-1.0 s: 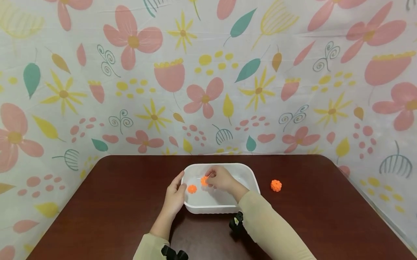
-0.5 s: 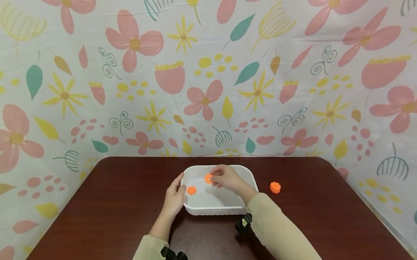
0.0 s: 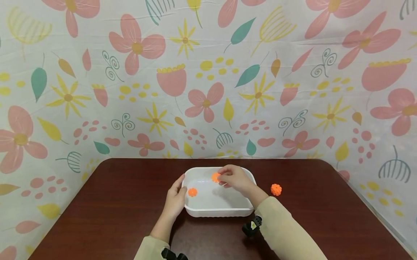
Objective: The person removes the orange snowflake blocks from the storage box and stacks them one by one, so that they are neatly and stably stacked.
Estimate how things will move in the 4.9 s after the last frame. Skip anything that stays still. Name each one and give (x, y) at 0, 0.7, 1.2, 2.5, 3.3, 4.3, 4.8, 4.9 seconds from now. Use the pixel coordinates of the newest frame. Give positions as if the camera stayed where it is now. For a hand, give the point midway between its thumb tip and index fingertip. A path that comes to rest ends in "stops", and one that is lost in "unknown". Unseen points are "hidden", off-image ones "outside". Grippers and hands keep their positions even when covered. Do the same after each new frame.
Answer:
orange snowflake block: (216, 178) (229, 174) (240, 172) (276, 175) (278, 183) (277, 187) stops
right hand: (224, 176) (239, 172) (250, 171) (285, 175) (289, 181) (289, 185) (290, 182) (291, 180)

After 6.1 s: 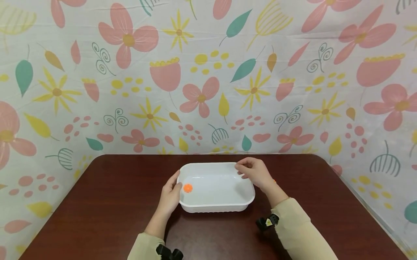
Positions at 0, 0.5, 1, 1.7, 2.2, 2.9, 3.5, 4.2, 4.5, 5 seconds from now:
orange snowflake block: (188, 188) (188, 188) (188, 188) (187, 188) (187, 188) (188, 187) (189, 184) (199, 175) (206, 172) (216, 170)
right hand: (242, 166) (220, 173) (203, 177) (194, 184) (194, 188) (196, 188) (198, 182) (208, 174) (215, 170) (225, 168)

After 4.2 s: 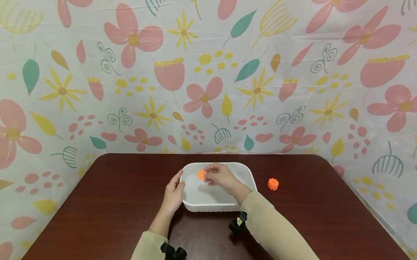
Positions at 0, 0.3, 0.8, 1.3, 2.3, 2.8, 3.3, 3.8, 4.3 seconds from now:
orange snowflake block: (202, 175) (209, 171) (218, 169) (225, 168) (237, 165) (245, 165) (251, 166) (259, 169) (270, 173)
right hand: (210, 173) (218, 170) (227, 168) (234, 166) (246, 164) (254, 163) (261, 165) (269, 168) (280, 172)

